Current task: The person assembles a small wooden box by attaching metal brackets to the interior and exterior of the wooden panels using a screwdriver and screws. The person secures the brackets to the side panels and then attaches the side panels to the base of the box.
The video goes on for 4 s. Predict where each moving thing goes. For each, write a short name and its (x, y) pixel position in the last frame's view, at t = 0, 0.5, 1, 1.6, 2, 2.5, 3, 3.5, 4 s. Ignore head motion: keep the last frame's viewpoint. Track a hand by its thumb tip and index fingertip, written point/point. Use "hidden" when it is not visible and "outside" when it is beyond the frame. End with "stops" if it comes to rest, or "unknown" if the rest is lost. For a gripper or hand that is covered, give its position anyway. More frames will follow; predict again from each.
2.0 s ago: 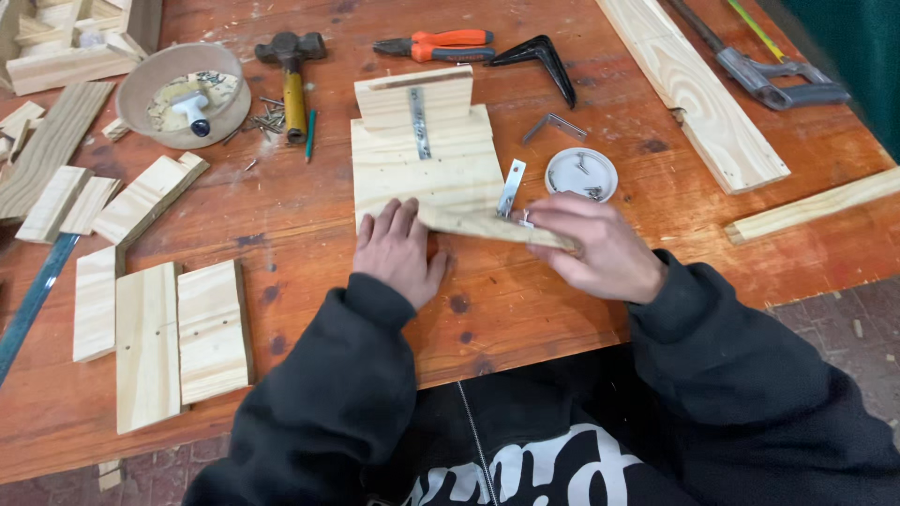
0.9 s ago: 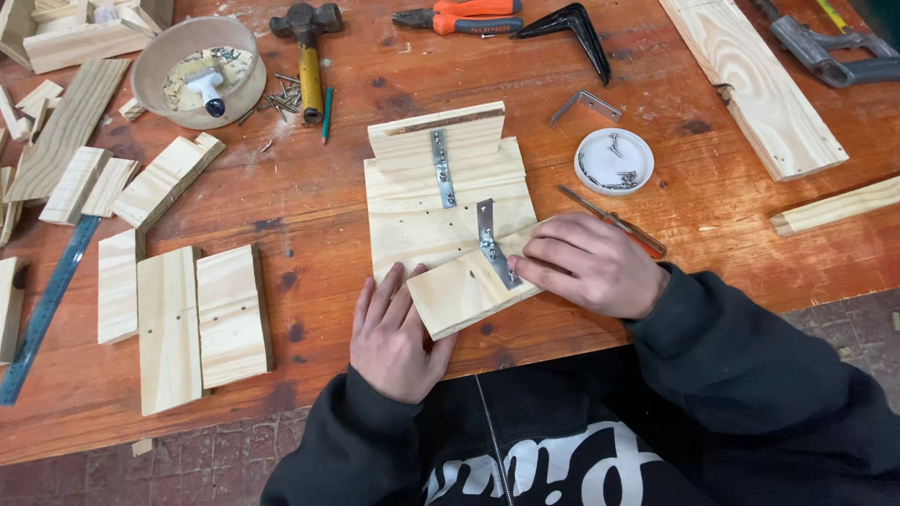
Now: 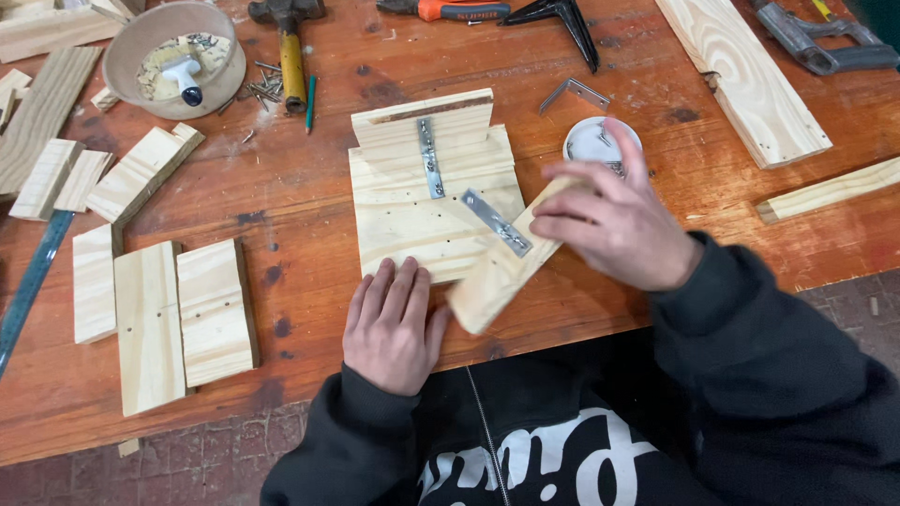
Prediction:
wooden side panel with metal bracket: (517, 253) (517, 205) (518, 202) (510, 170) (511, 166) (511, 162) (509, 160) (509, 160) (517, 170)
wooden box base with attached upright panel: (436, 205) (436, 205) (433, 209) (433, 200) (435, 199) (434, 197) (433, 195) (434, 197) (455, 219)
left hand: (449, 301)/(425, 273) (450, 305)/(424, 279) (488, 289)/(448, 229) (500, 282)/(445, 207) (496, 277)/(444, 205) (496, 274)/(445, 205) (496, 271)/(445, 202) (498, 270)/(446, 198) (500, 307)/(463, 241)
right hand: (547, 218)/(536, 226) (529, 164)/(500, 169) (511, 273)/(528, 180) (524, 217)/(517, 145) (523, 208)/(514, 145) (523, 206)/(509, 139) (522, 199)/(511, 140) (516, 209)/(519, 122) (554, 272)/(567, 266)

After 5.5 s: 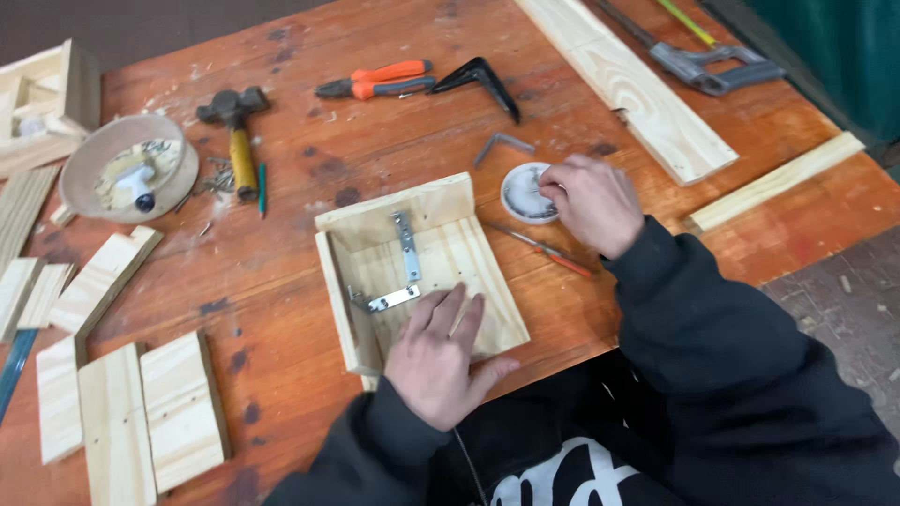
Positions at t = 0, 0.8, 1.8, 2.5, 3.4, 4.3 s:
wooden side panel with metal bracket: (398, 216) (387, 210) (385, 210) (383, 209) (362, 220) (361, 224)
wooden box base with attached upright panel: (429, 295) (420, 305) (418, 302) (417, 301) (406, 306) (411, 312)
orange-handled screwdriver: (548, 252) (548, 252) (548, 252) (548, 252) (551, 239) (426, 239)
left hand: (518, 361)/(479, 298) (325, 215)/(309, 199) (325, 215)/(317, 201) (302, 210)/(299, 199) (308, 219)/(306, 208) (321, 225)/(313, 215)
right hand: (545, 188)/(545, 189) (411, 266)/(412, 271) (402, 269)/(412, 265) (404, 274)/(408, 264) (548, 259)/(546, 240) (406, 230)/(394, 227)

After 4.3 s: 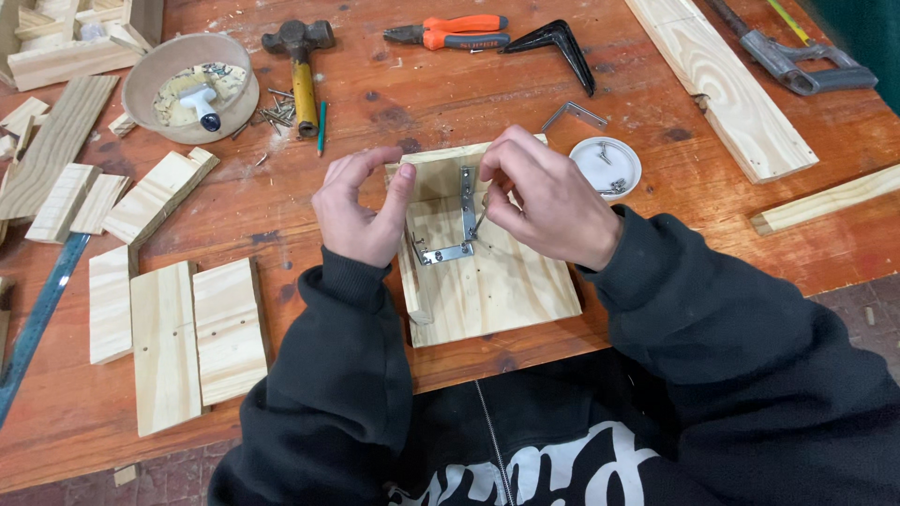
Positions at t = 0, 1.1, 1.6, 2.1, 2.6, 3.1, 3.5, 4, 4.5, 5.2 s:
wooden side panel with metal bracket: (461, 169) (463, 162) (463, 162) (453, 165) (454, 170) (445, 169) (446, 168) (443, 163) (449, 164) (431, 164)
orange-handled screwdriver: (495, 201) (487, 179) (470, 202) (474, 211) (478, 219) hidden hidden hidden hidden hidden
left hand: (410, 166)/(402, 156) (429, 183)/(425, 164) (468, 218)/(470, 194) (391, 170)/(386, 152) (391, 166)/(381, 150) (394, 173)/(388, 159) (396, 172)/(389, 161) (410, 185)/(393, 164) stops
right hand: (494, 184)/(485, 179) (472, 187)/(480, 164) (473, 195)/(474, 186) (490, 197)/(492, 208) (501, 188)/(507, 196) (481, 209)/(496, 207) (485, 205)/(499, 216) (483, 196)/(488, 203) (498, 206)/(504, 212) (485, 201)/(488, 204)

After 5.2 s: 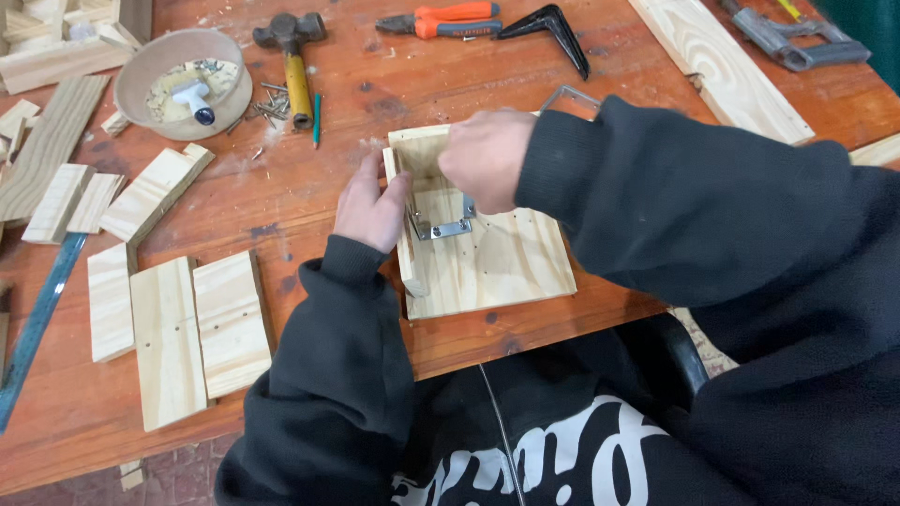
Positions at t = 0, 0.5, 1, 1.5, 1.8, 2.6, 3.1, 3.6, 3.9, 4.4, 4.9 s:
wooden side panel with metal bracket: (429, 149) (472, 143) (477, 145) (477, 145) (477, 145) (466, 137) stops
orange-handled screwdriver: hidden (591, 190) (598, 197) (566, 173) stops
left hand: (408, 171)/(390, 149) (411, 159)/(384, 139) (452, 189)/(448, 166) (454, 179)/(453, 178) (439, 169)/(436, 159) (406, 153)/(389, 126) (394, 138)/(385, 117) (393, 138)/(398, 130) stops
right hand: (485, 184)/(488, 187) (593, 201)/(605, 189) (592, 212)/(600, 190) (603, 150)/(602, 155) (605, 142)/(609, 134) (468, 179)/(460, 180) stops

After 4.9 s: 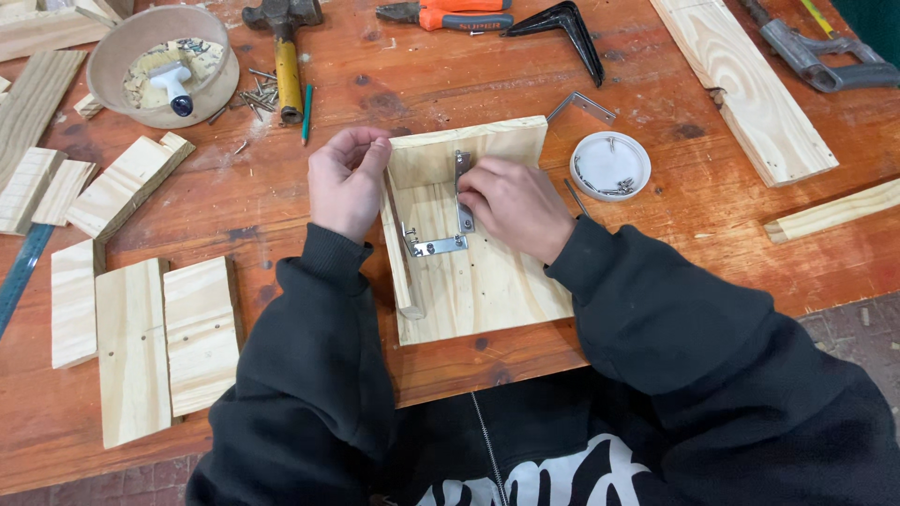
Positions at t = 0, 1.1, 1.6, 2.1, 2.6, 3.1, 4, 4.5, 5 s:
wooden side panel with metal bracket: (464, 149) (463, 155) (434, 164) (436, 164) (430, 164) (426, 167) (411, 172) (428, 164) (426, 166)
orange-handled screwdriver: (577, 198) (546, 172) (462, 151) (464, 153) (467, 195) hidden hidden hidden hidden
left hand: (383, 141)/(390, 135) (374, 140)/(372, 136) (377, 142)/(378, 151) (378, 144)/(380, 150) (377, 147)/(379, 155) (378, 148)/(378, 155) (376, 147)/(377, 154) (391, 157)/(383, 140) (393, 155)/(383, 143)
right hand: (466, 195)/(464, 193) (525, 176)/(527, 162) (438, 138)/(449, 125) (439, 140)/(454, 123) (463, 140)/(477, 143) (470, 146)/(482, 146) (450, 147)/(453, 153) (481, 154)/(489, 156) (483, 145)/(488, 145)

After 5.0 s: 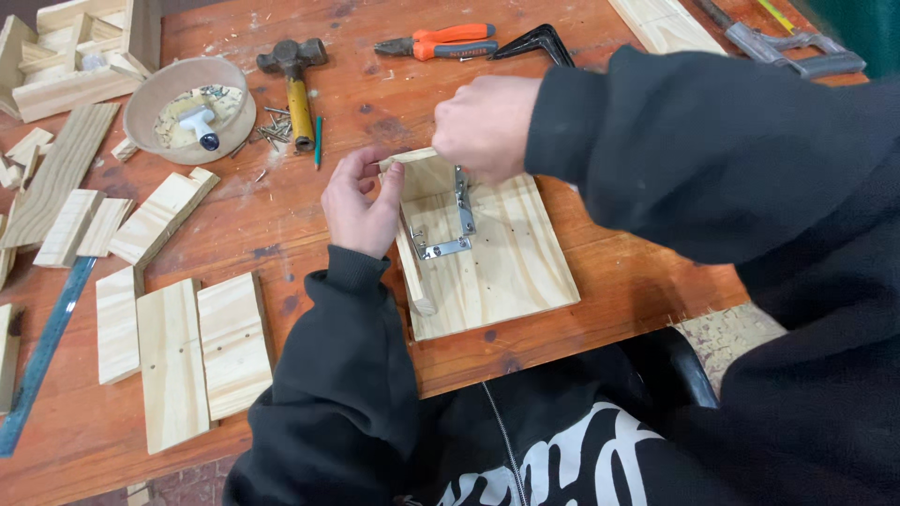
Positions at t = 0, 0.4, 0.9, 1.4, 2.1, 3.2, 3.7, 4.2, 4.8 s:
wooden side panel with metal bracket: (427, 173) (428, 175) (418, 177) (410, 184) (424, 173) (467, 161) (464, 154) (436, 110) (436, 102)
wooden box base with attached upright panel: (482, 259) (481, 258) (480, 261) (479, 261) (481, 258) (481, 253) (479, 244) (456, 191) (454, 184)
left hand: (397, 165)/(388, 156) (394, 166)/(387, 156) (394, 167)/(388, 155) (393, 166)/(389, 155) (391, 170)/(380, 153) (378, 203)/(356, 178) (434, 315)/(395, 263) (420, 260)/(391, 237) (413, 249)/(386, 230)
right hand: (477, 149)/(482, 149) (461, 150)/(469, 157) (462, 175)/(453, 165) (441, 178)/(436, 175) (458, 181)/(473, 162) (580, 250)/(590, 225) (543, 299)/(548, 271) (522, 240)/(527, 215) (517, 232)/(526, 209)

